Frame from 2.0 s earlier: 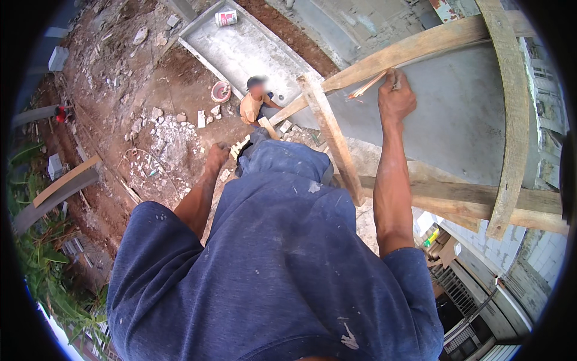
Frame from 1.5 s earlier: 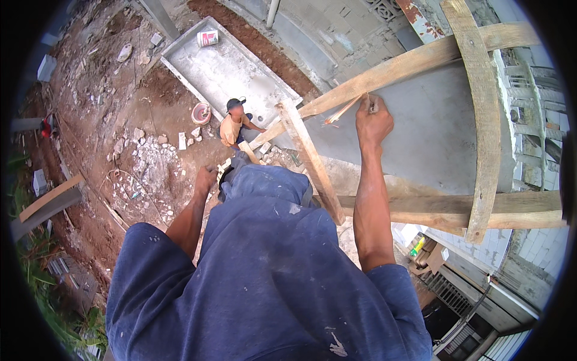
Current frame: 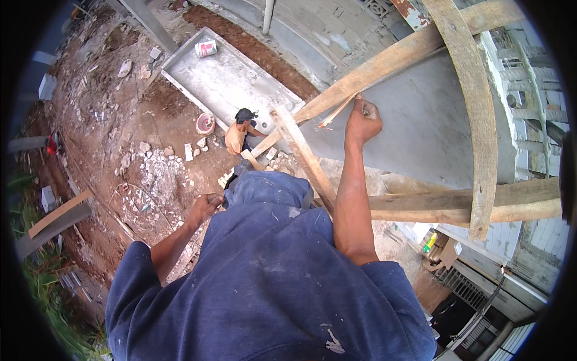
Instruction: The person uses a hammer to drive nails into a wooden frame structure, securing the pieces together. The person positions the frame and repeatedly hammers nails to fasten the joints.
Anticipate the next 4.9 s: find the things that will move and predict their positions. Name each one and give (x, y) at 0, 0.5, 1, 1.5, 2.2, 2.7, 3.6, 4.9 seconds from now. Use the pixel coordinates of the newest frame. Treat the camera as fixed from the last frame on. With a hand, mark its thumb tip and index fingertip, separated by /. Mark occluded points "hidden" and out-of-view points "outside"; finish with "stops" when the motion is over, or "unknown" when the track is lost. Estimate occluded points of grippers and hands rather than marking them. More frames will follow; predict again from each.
left hand: (224, 197)/(224, 205) (245, 211)/(253, 218) (245, 208)/(253, 213) (247, 205)/(254, 213) (247, 206)/(256, 213) (250, 207)/(257, 214) (230, 183)/(226, 189) (337, 97)/(347, 90)

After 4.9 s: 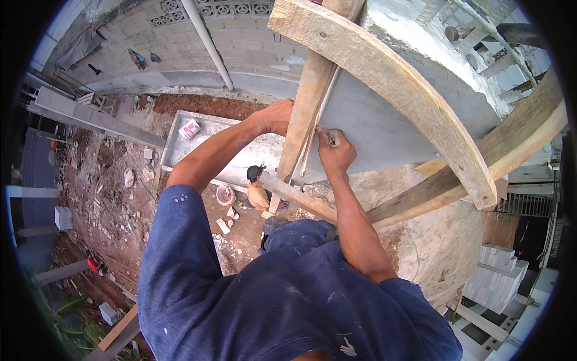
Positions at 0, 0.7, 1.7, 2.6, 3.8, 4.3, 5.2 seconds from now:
left hand: (306, 134)/(311, 122) (306, 134)/(312, 124) (308, 131)/(309, 122) (311, 125)/(304, 117) (313, 132)/(314, 118) (318, 115)/(318, 109) (315, 93)/(314, 87)

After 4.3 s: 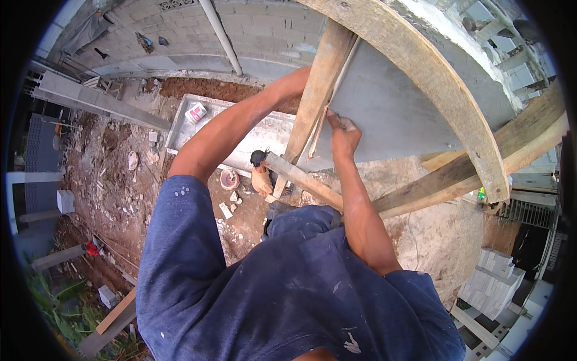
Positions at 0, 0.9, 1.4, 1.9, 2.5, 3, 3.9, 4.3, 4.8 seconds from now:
thin wooden slat with nails: (331, 97) (328, 106) stops
left hand: (330, 98)/(329, 92) (327, 77)/(325, 71) (340, 77)/(344, 65) (340, 78)/(348, 66) (338, 79)/(346, 63) (342, 78)/(339, 75) (341, 80)/(340, 76) (340, 78)/(339, 76) (342, 75)/(339, 75)
right hand: (329, 112)/(330, 123) (331, 107)/(332, 113) (334, 107)/(335, 109) (335, 105)/(333, 105) (334, 105)/(331, 103) (338, 108)/(333, 105) (330, 106)/(331, 107) stops

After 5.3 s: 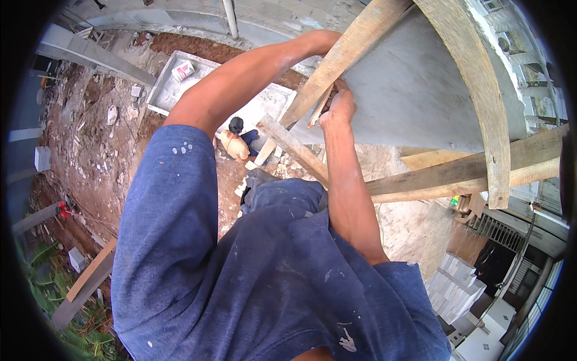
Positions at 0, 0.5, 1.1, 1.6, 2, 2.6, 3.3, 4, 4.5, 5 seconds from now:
thin wooden slat with nails: (333, 85) (334, 83) (334, 81) (339, 76) (340, 74) (332, 77) (334, 78) (330, 63) (358, 91) (358, 96)
left hand: (359, 48)/(353, 51) (357, 49)/(352, 52) (354, 47)/(354, 50) (350, 61)/(353, 58) (349, 59)/(345, 63) (341, 55)/(339, 56) (334, 71)/(331, 67) (333, 76)/(337, 73) (235, 185)/(235, 189) (271, 236)/(269, 231)
right hand: (335, 78)/(332, 76) (340, 86)/(332, 85) (327, 96)/(337, 84) (325, 94)/(336, 84) (337, 103)/(343, 93) (335, 83)/(324, 80) (333, 75)/(316, 81) (333, 81)/(316, 84) (364, 100)/(353, 103) (370, 101)/(348, 103)

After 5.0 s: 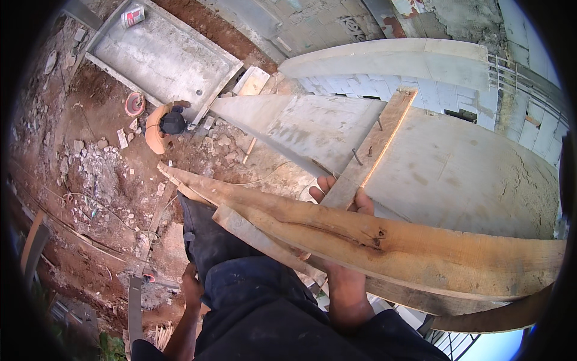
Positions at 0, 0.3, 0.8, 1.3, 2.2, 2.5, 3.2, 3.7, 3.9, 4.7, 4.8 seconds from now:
thin wooden slat with nails: (352, 179) (349, 186) (350, 183) (351, 178) (353, 140) (348, 141) (356, 165) (356, 180) (354, 187) (350, 190) (350, 190)
left hand: (206, 270)/(203, 263) (200, 246)/(196, 239) (200, 231)/(199, 228) (201, 223)/(202, 222) (185, 217)/(190, 218) (174, 221)/(179, 222) (155, 205)/(155, 201) (351, 175)/(345, 159) (356, 178)/(349, 163) (359, 175)/(349, 162) (360, 172)/(348, 162)
right hand: (365, 194)/(334, 180) (369, 200)/(352, 178) (369, 196)/(344, 176) (367, 196)/(339, 177) (315, 177)/(310, 164) (324, 162)/(314, 155) (363, 183)/(344, 170) (370, 195)/(344, 177) (369, 197)/(344, 178) (370, 198)/(340, 180) (370, 199)/(340, 180)

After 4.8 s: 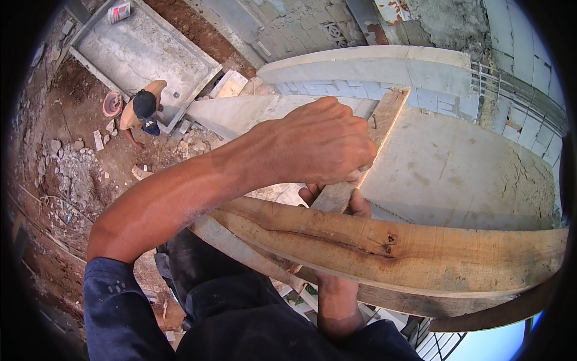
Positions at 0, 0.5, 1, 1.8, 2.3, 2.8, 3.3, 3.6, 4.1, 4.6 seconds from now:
thin wooden slat with nails: (340, 191) (338, 192) (341, 190) (351, 182) (368, 187) (355, 192) (348, 190) stops
left hand: (353, 171)/(340, 161) (349, 181)/(330, 163) (350, 178)/(330, 167) (317, 154)/(308, 147) (137, 173)/(128, 168) (125, 167)/(124, 168) (148, 114)/(154, 109) (247, 127)/(268, 115) (297, 159)/(311, 151) (314, 166)/(337, 158)
right hand: (362, 201)/(329, 181) (361, 199)/(330, 178) (362, 198)/(329, 179) (368, 200)/(347, 175) (388, 193)/(357, 173) (378, 200)/(330, 182) (365, 197)/(325, 182) (367, 199)/(326, 183) (368, 198)/(335, 182) (364, 195)/(327, 182)

